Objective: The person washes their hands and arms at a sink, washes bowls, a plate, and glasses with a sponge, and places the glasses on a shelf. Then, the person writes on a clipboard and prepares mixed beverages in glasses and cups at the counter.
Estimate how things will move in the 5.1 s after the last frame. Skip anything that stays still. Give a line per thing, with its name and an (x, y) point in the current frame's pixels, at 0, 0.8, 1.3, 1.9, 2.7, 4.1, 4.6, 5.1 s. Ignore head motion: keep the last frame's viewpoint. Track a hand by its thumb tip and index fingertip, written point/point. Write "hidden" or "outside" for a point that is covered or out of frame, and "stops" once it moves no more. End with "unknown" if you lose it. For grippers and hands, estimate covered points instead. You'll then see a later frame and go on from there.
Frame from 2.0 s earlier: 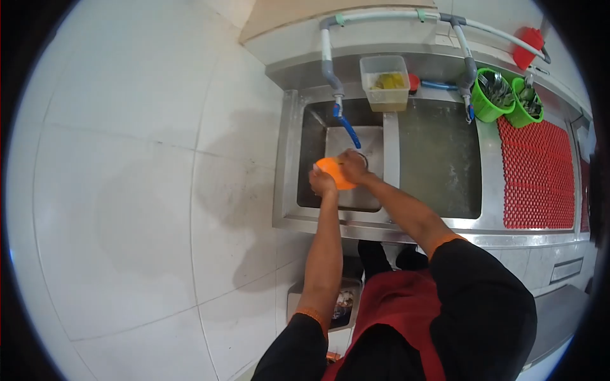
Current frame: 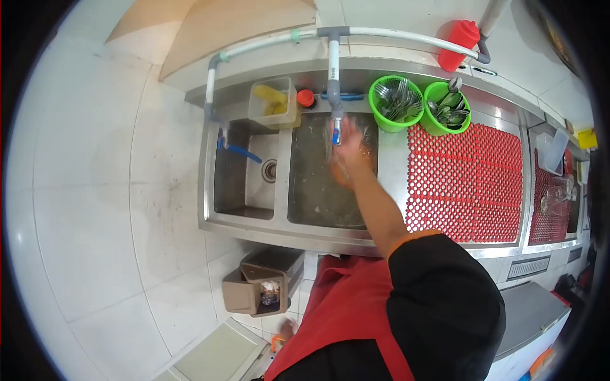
left hand: (278, 310)/(279, 309) (294, 336)/(299, 336) (307, 335)/(311, 336) (306, 350)/(309, 345) (349, 347)/(355, 342) (264, 166)/(267, 171) (347, 161)/(341, 154) (332, 163)/(325, 153)
right hand: (350, 125)/(341, 121) (335, 175)/(340, 172) (282, 127)/(282, 137) (350, 189)/(346, 191) (349, 180)/(345, 185) (349, 187)/(356, 188) (340, 196)/(345, 184) (334, 186)/(340, 180)

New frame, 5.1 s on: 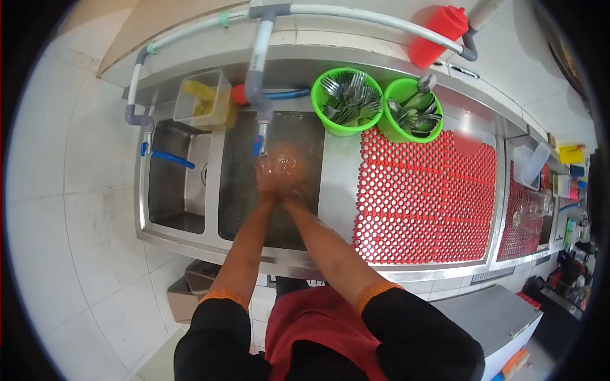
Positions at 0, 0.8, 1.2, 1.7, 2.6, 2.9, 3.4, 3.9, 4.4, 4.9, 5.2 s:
orange plastic plate: (285, 168) (285, 196) (284, 194) (279, 180) (294, 166) (404, 190) (426, 195) stops
stainless steel bowl: hidden hidden hidden hidden hidden hidden (258, 181) (271, 184) (265, 183) (257, 171) (267, 159)
left hand: (272, 169)/(265, 158) (287, 194)/(285, 183) (286, 191)/(286, 182) (274, 181)/(272, 174) (264, 185)/(250, 181) (267, 195)/(258, 188) (253, 186)/(254, 182) (262, 179)/(265, 178) (255, 176)/(255, 175) (255, 157)/(264, 163) (246, 157)/(265, 160)
right hand: (274, 196)/(282, 189) (311, 188)/(312, 176) (294, 193)/(289, 192) (262, 180)/(278, 182) (306, 178)/(318, 177) (424, 224)/(406, 215) (249, 180)/(255, 180) (267, 190)/(275, 185) (256, 189)/(260, 186) (257, 197)/(264, 190) (281, 142)/(285, 151)

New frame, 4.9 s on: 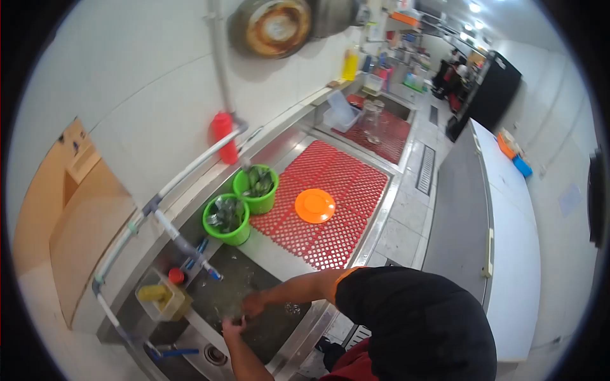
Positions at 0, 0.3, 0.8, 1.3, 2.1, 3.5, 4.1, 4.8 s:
orange plastic plate: (315, 206) (315, 206) (315, 206) (315, 206) (315, 206) (335, 168) (341, 183) (373, 138)
stainless steel bowl: (234, 312) (230, 297) (192, 329) (159, 334) (250, 227) (322, 218) (342, 177) (374, 134)
clear glass mug: hidden hidden hidden hidden hidden (370, 132) (370, 132) (399, 114)
left hand: (224, 310)/(233, 308) (218, 311)/(231, 303) (191, 368)/(186, 352) (181, 344)/(178, 335) (242, 276)/(209, 283) (329, 225)/(317, 232) (346, 192)/(345, 194) (393, 142)/(388, 147)
right hand: (250, 319)/(249, 313) (224, 275)/(232, 280) (210, 299)/(207, 308) (160, 339)/(171, 358) (288, 226)/(281, 203) (353, 167)/(348, 165) (390, 121)/(390, 112) (417, 105)/(415, 103)

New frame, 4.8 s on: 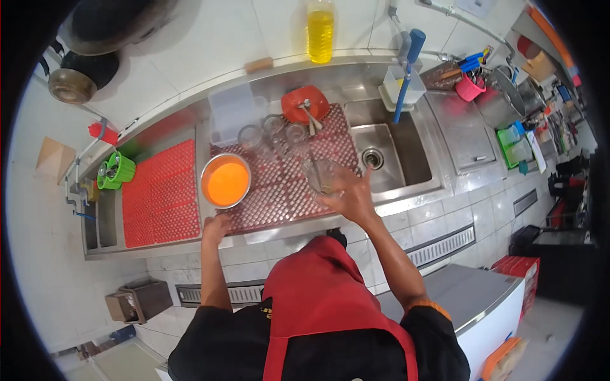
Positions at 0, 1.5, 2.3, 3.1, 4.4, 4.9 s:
clear glass mug: (324, 176) (393, 139) (386, 152) (385, 161) (358, 124) (353, 123)
yellow sponge: hidden (391, 90) (400, 139) (399, 129) (400, 159) (401, 171)
left hand: (228, 213)/(231, 209) (402, 147)/(395, 148) (393, 161)/(382, 160) (383, 159)/(382, 164) (352, 136)/(348, 140) (436, 95)/(432, 97)
right hand: (322, 199)/(333, 190) (401, 89)/(393, 88) (411, 138)/(404, 128) (402, 131)/(397, 130) (405, 155)/(399, 155) (400, 162)/(396, 165)

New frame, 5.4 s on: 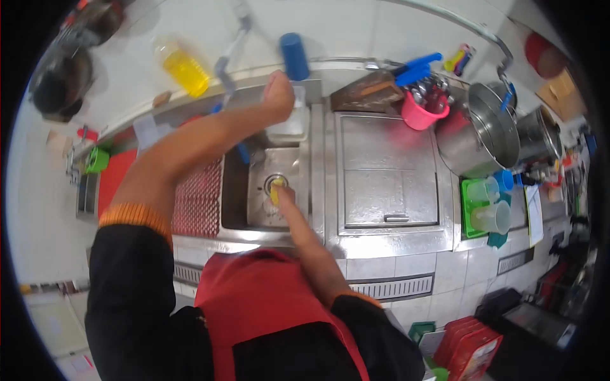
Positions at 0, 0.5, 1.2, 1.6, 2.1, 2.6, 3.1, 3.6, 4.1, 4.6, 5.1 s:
yellow sponge: (276, 193) (284, 182) (286, 110) stops
metal spoon: (266, 148) (256, 188) (272, 194) (275, 212) (265, 196) (261, 208) (262, 177) (258, 177) (254, 178) (250, 171) (245, 164)
left hand: (280, 106)/(277, 105) (247, 191)/(240, 201) (275, 180)/(279, 185) (217, 133)/(220, 129) (230, 112)/(236, 98) (254, 176)/(263, 181) (259, 176)/(269, 178) (273, 177)/(275, 173) (256, 172)/(256, 170) (251, 169)/(253, 166) (245, 168)/(245, 166)
right hand: (273, 185)/(276, 186) (272, 182)/(273, 178) (283, 166)/(282, 171) (284, 209)/(285, 209) (274, 198)/(269, 196) (269, 185)/(267, 183) (278, 175)/(271, 167) (278, 144)/(268, 145) (272, 166)/(263, 164) (293, 111)/(284, 111) (302, 178)/(299, 169)

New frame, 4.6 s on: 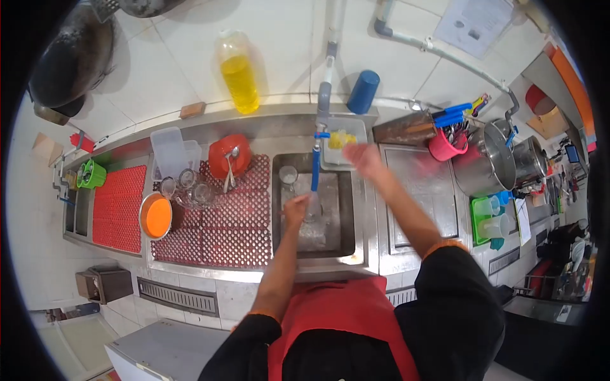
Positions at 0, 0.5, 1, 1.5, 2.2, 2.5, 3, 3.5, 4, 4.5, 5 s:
clear glass mug: (288, 175) (288, 175) (288, 175) (288, 175) (291, 173) (309, 203) (314, 197) (309, 221) (310, 209) (305, 207) (312, 231)
metal spoon: (301, 198) (296, 191) (311, 223) (291, 208) (251, 176) (234, 172) stops
left hand: (310, 198)/(309, 194) (298, 195)/(297, 194) (305, 200)/(307, 198) (314, 133)/(306, 133) (305, 188)/(295, 189) (311, 208)/(304, 202) (309, 205)/(302, 199) (300, 220)/(306, 219) (294, 201)/(297, 207) (305, 212)/(299, 218) (300, 220)/(307, 225)
right hand: (358, 144)/(350, 143) (357, 205)/(355, 198) (311, 219)/(308, 216) (322, 212)/(319, 213) (250, 177)/(245, 176) (308, 220)/(305, 213) (409, 323)/(420, 317) (311, 203)/(306, 208) (313, 201)/(310, 205) (401, 316)/(415, 311) (319, 204)/(315, 205)

